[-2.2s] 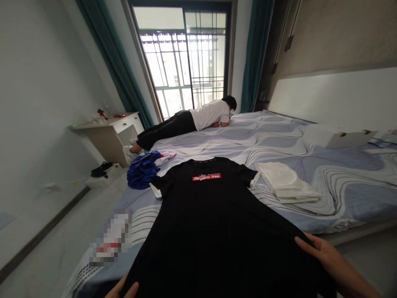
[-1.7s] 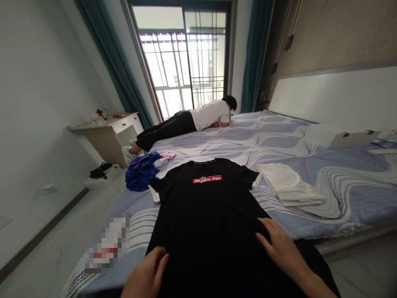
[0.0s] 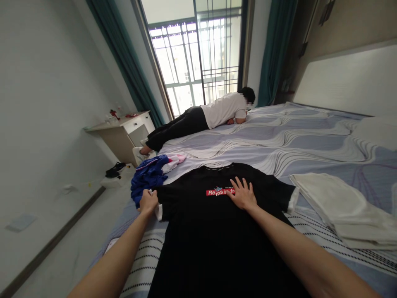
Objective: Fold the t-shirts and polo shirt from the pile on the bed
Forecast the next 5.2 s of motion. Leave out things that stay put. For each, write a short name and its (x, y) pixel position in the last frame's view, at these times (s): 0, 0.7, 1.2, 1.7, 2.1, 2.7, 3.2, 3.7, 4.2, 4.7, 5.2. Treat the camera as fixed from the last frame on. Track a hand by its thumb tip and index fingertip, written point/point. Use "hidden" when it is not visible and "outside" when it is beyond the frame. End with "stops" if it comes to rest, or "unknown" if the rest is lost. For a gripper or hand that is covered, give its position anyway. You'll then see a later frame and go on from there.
black t-shirt with red logo: (220, 228) (223, 227) (225, 233) (223, 224) (221, 228) (232, 232) (231, 231) (232, 229) (229, 231) stops
left hand: (155, 190)/(154, 193) (197, 195)/(193, 188) (174, 219)/(181, 210) unknown
right hand: (227, 191)/(232, 180) (227, 191)/(232, 180) (229, 191)/(233, 180) (231, 191)/(233, 181) (231, 191)/(233, 180) (277, 183)/(288, 178) (283, 191)/(286, 185) unknown

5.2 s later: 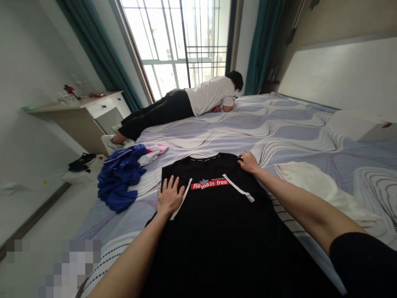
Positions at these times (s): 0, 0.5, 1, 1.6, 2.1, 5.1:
black t-shirt with red logo: (214, 223) (216, 220) (217, 220) (221, 213) (226, 219) hidden
left hand: (183, 187)/(178, 178) (183, 186)/(178, 177) (183, 186)/(177, 177) (249, 163)/(240, 163) (246, 163)/(238, 164) unknown
right hand: (238, 161)/(238, 158) (238, 163)/(241, 156) (263, 197)/(260, 178) (268, 197)/(260, 182) (267, 196)/(257, 182) unknown

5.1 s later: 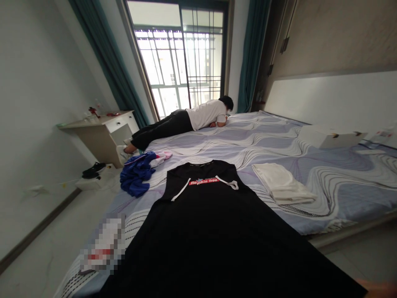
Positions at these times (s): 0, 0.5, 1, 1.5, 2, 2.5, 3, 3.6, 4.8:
black t-shirt with red logo: hidden hidden (205, 234) (203, 210) (201, 206) (206, 204) (205, 205) (204, 209) (205, 204)

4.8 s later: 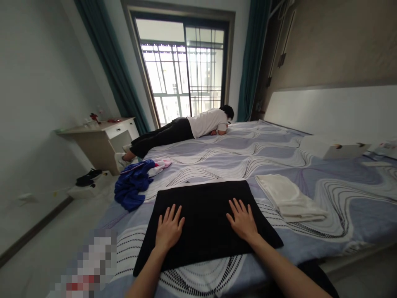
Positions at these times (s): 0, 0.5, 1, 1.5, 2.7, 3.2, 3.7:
black t-shirt with red logo: (206, 220) (207, 220) (208, 237) (207, 243) (205, 237) (208, 238) (211, 239)
left hand: (182, 220)/(181, 207) (148, 247)/(142, 251) (141, 265)/(140, 274) (150, 219)/(143, 219) (152, 200)/(151, 201) (157, 201)/(153, 199) (194, 215)/(195, 203)
right hand: (228, 215)/(230, 202) (262, 224)/(268, 226) (271, 236)/(276, 244) (258, 203)/(262, 209) (251, 188)/(253, 190) (248, 189)/(252, 188) (225, 210)/(225, 195)

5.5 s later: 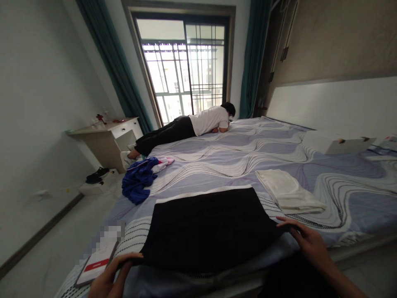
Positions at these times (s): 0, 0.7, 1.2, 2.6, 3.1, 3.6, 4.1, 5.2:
black t-shirt with red logo: (208, 230) (205, 211) (205, 208) (204, 210) (205, 208) (206, 208) (210, 204) (234, 200)
left hand: (132, 252)/(136, 246) (156, 200)/(157, 202) (166, 194)/(163, 190) (166, 206)/(164, 198) (150, 223)/(148, 215) (146, 223)/(149, 217) (148, 221)/(147, 217) (213, 218)/(214, 204)
right hand: (286, 228)/(279, 226) (251, 186)/(250, 190) (241, 183)/(243, 178) (237, 191)/(241, 185) (228, 194)/(230, 187) (162, 237)/(165, 215) (172, 205)/(171, 201) (250, 202)/(252, 200)

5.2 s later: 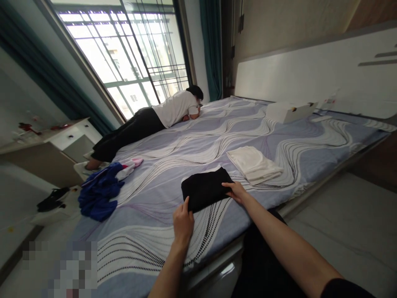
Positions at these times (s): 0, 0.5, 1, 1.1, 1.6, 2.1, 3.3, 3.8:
black t-shirt with red logo: (207, 188) (187, 208) (189, 209) (190, 208) (189, 207) (190, 210) (187, 208) (212, 198)
left hand: (188, 212)/(188, 198) (160, 237)/(158, 225) (162, 238)/(164, 223) (162, 239)/(165, 223) (185, 208)/(188, 194) (177, 198)/(174, 190) unknown
right hand: (222, 186)/(223, 184) (203, 204)/(206, 204) (210, 202)/(219, 206) (211, 201)/(222, 206) (186, 207)/(186, 193) (194, 193)/(198, 183) (203, 205)/(207, 202) (228, 205)/(226, 204)

